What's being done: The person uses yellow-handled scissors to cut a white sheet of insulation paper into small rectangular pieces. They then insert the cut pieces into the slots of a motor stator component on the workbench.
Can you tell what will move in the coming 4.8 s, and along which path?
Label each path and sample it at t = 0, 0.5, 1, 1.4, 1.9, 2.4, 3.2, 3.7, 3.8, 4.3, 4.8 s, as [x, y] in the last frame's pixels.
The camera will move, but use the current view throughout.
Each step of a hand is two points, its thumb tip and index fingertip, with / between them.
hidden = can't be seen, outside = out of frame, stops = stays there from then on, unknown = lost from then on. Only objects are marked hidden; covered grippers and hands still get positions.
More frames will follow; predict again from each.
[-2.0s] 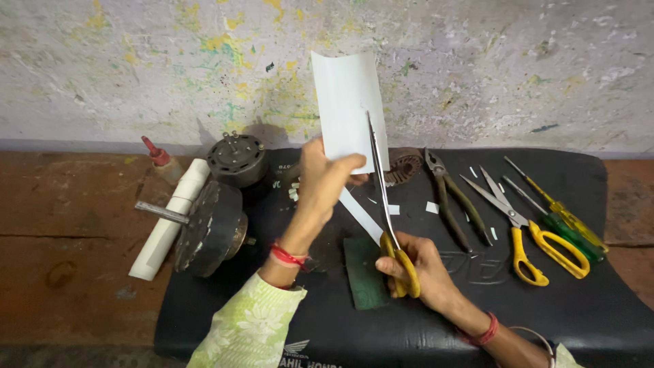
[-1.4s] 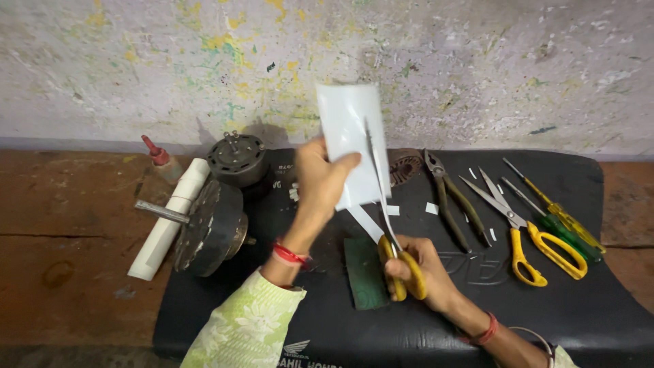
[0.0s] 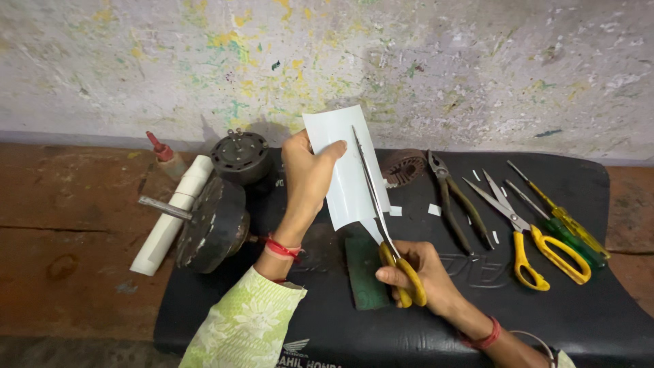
large yellow-handled scissors: [383, 230] [391, 223] [390, 226] [400, 224] [401, 226] [443, 194] [499, 209] [546, 230] stops
white insulation paper sheet: [346, 167] [365, 188] [366, 188] [376, 200] [373, 201] [345, 168] [418, 220] [499, 192] [517, 199] [538, 206] [538, 206]
white paper strip: hidden hidden hidden hidden hidden hidden [354, 156] [354, 156] [354, 156] [355, 167] [365, 176]
left hand: [342, 143]/[344, 133] [364, 162]/[366, 156] [365, 163]/[366, 156] [376, 177]/[377, 175] [375, 180]/[378, 174] [342, 146]/[342, 136] [408, 206]/[407, 198] [387, 169]/[384, 155] [374, 164]/[372, 149] [343, 167]/[302, 132] [343, 162]/[304, 125]
right hand: [377, 272]/[387, 271] [401, 269]/[389, 271] [385, 270]/[387, 271] [410, 261]/[386, 265] [399, 261]/[384, 265] [412, 227]/[415, 230] [511, 228]/[519, 211] [516, 187]/[520, 167] [530, 186]/[538, 173] [371, 146]/[357, 140] [347, 145]/[342, 145]

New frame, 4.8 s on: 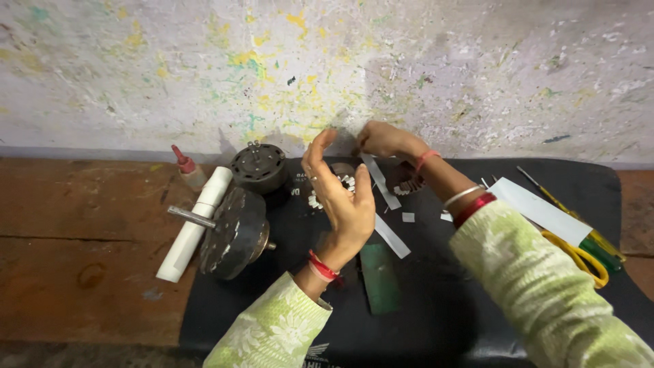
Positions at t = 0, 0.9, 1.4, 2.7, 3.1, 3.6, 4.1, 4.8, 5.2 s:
large yellow-handled scissors: [557, 247] [557, 247] [557, 247] [557, 247] [557, 247] [545, 219] [531, 221] [536, 227] [457, 220]
white paper strip: [380, 182] [449, 171] [455, 161] [457, 196] [452, 179] [459, 189] [457, 190] [451, 154] [417, 129]
left hand: [361, 168]/[325, 133] [407, 190]/[410, 183] [407, 187]/[409, 185] [408, 197]/[409, 193] [400, 195]/[408, 182] [406, 191]/[407, 185] [405, 192]/[408, 183] [394, 173]/[394, 169] [372, 156]/[371, 150]
right hand: [362, 152]/[357, 152] [484, 143]/[474, 140] [436, 171]/[440, 166] [455, 194]/[449, 183] [516, 194]/[522, 187] [537, 249]/[550, 227] [529, 257]/[547, 243] [552, 292]/[510, 266] [473, 284]/[448, 248]

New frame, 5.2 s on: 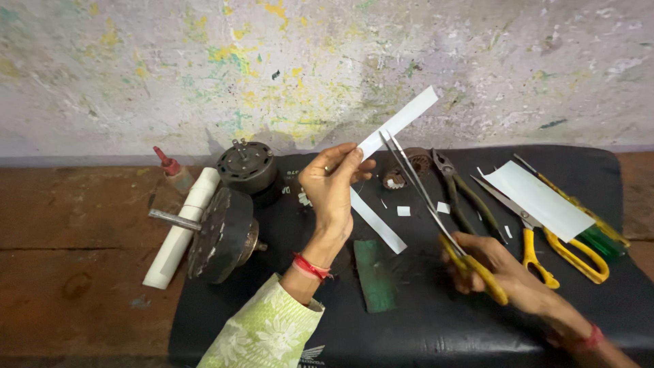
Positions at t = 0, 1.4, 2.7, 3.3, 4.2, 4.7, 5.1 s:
large yellow-handled scissors: [437, 220] [391, 206] [390, 220] [388, 221] [408, 206] [443, 179] [432, 184]
white paper strip: [399, 122] [423, 150] [421, 160] [412, 162] [399, 194] stops
small white paper piece: hidden hidden hidden hidden [371, 166] [406, 229] [406, 229]
left hand: [358, 152]/[357, 146] [372, 163]/[374, 158] [373, 169]/[374, 165] [369, 168]/[372, 166] [365, 167]/[370, 158] [378, 192]/[376, 192] [371, 208]/[368, 204]
right hand: [467, 283]/[442, 244] [432, 267]/[395, 258] [426, 274]/[400, 270] [417, 276]/[401, 276] [445, 255]/[405, 255] [467, 221]/[428, 218] [457, 229]/[421, 229]

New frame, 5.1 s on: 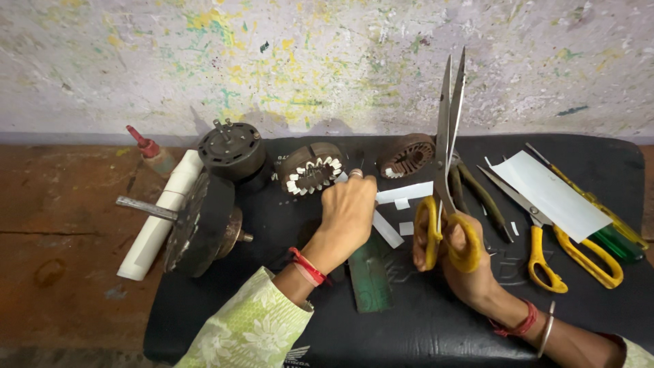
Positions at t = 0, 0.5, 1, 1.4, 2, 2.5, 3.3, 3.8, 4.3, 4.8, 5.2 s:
large yellow-handled scissors: [442, 179] [431, 189] [398, 213] [394, 215] [392, 215] [392, 216] [394, 218] [392, 220] [397, 218] [397, 219] [426, 200]
white paper strip: [401, 192] [393, 137] [349, 68] [405, 130] [408, 137] [409, 135] [417, 142] [415, 144] [412, 153] [403, 151] [398, 163]
left hand: [369, 200]/[365, 195] [362, 149]/[363, 140] [316, 122]/[314, 114] [365, 149]/[365, 143] [361, 151]/[363, 144] [367, 148]/[367, 144] [370, 154]/[372, 149] [368, 152]/[370, 151] [378, 161]/[379, 162] [375, 161]/[378, 161] [386, 178]/[390, 180]
right hand: [464, 229]/[422, 226] [453, 244]/[417, 243] [423, 269]/[400, 261] [425, 271]/[397, 262] [431, 275]/[399, 268] [426, 272]/[400, 267] [423, 280]/[398, 268] [418, 281]/[399, 272] [423, 284]/[403, 274] [422, 281]/[401, 272] [452, 269]/[412, 251]

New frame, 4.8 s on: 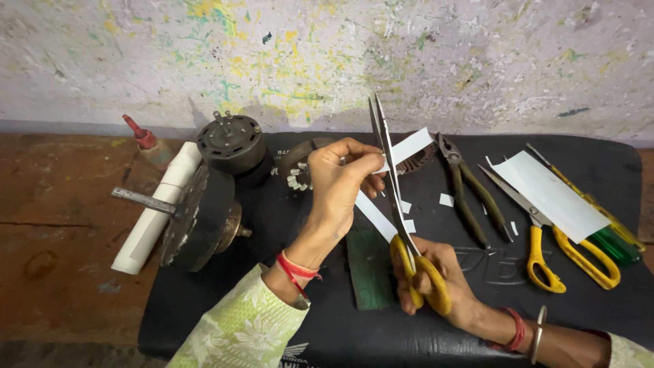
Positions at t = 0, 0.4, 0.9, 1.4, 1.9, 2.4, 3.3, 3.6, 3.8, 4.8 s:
large yellow-handled scissors: [399, 218] [430, 199] [445, 188] [446, 184] [440, 188] [431, 188] [388, 215] [390, 212] [391, 212] [398, 212]
white paper strip: [407, 148] [400, 160] [400, 160] [402, 160] [403, 157] [398, 142] [392, 133] [400, 131] [402, 133] [416, 148]
small white paper piece: hidden [387, 189] [390, 215] stops
left hand: [378, 158]/[381, 158] [388, 176]/[392, 178] [392, 187]/[378, 186] [398, 184]/[385, 182] [397, 183]/[388, 176] [378, 154]/[374, 135] [354, 135]/[352, 136] [361, 141]/[359, 139] [362, 141]/[361, 140] [377, 154]/[377, 154]
right hand: [425, 282]/[401, 271] [456, 270]/[413, 250] [473, 251]/[421, 234] [471, 250]/[420, 238] [466, 252]/[418, 240] [461, 252]/[416, 240] [419, 271]/[395, 266] [423, 271]/[399, 267] [422, 272]/[400, 268] [426, 275]/[400, 270]

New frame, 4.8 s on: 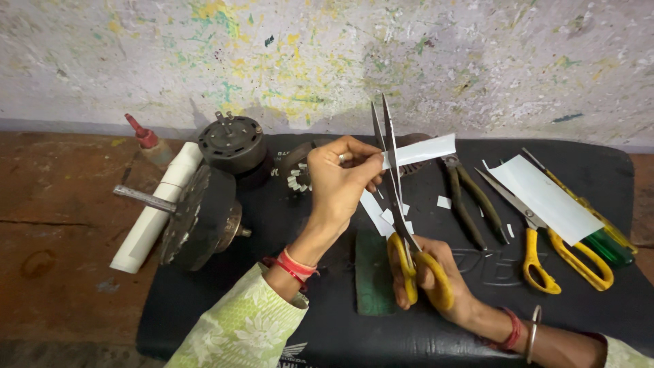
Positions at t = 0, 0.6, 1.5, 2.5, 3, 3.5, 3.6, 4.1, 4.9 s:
large yellow-handled scissors: [399, 215] [398, 215] [431, 200] [426, 202] [415, 207] [390, 219] [390, 219] [393, 214] [394, 215]
white paper strip: [418, 151] [408, 147] hidden [392, 124] [380, 114] [369, 110] [381, 119] [399, 140] [399, 142]
small white paper piece: hidden [385, 163] [384, 226] [384, 226] hidden hidden hidden hidden hidden
left hand: [379, 157]/[379, 157] [377, 157]/[377, 157] [357, 193]/[370, 166] [394, 166]/[391, 158] [355, 139]/[354, 125] [341, 129]/[341, 119] [349, 134]/[349, 122] [369, 149]/[371, 138] [367, 150]/[371, 140]
right hand: [427, 276]/[400, 272] [425, 284]/[400, 271] [459, 260]/[411, 246] [453, 258]/[412, 253] [443, 257]/[407, 259] [423, 280]/[393, 267] [424, 284]/[395, 269] stops

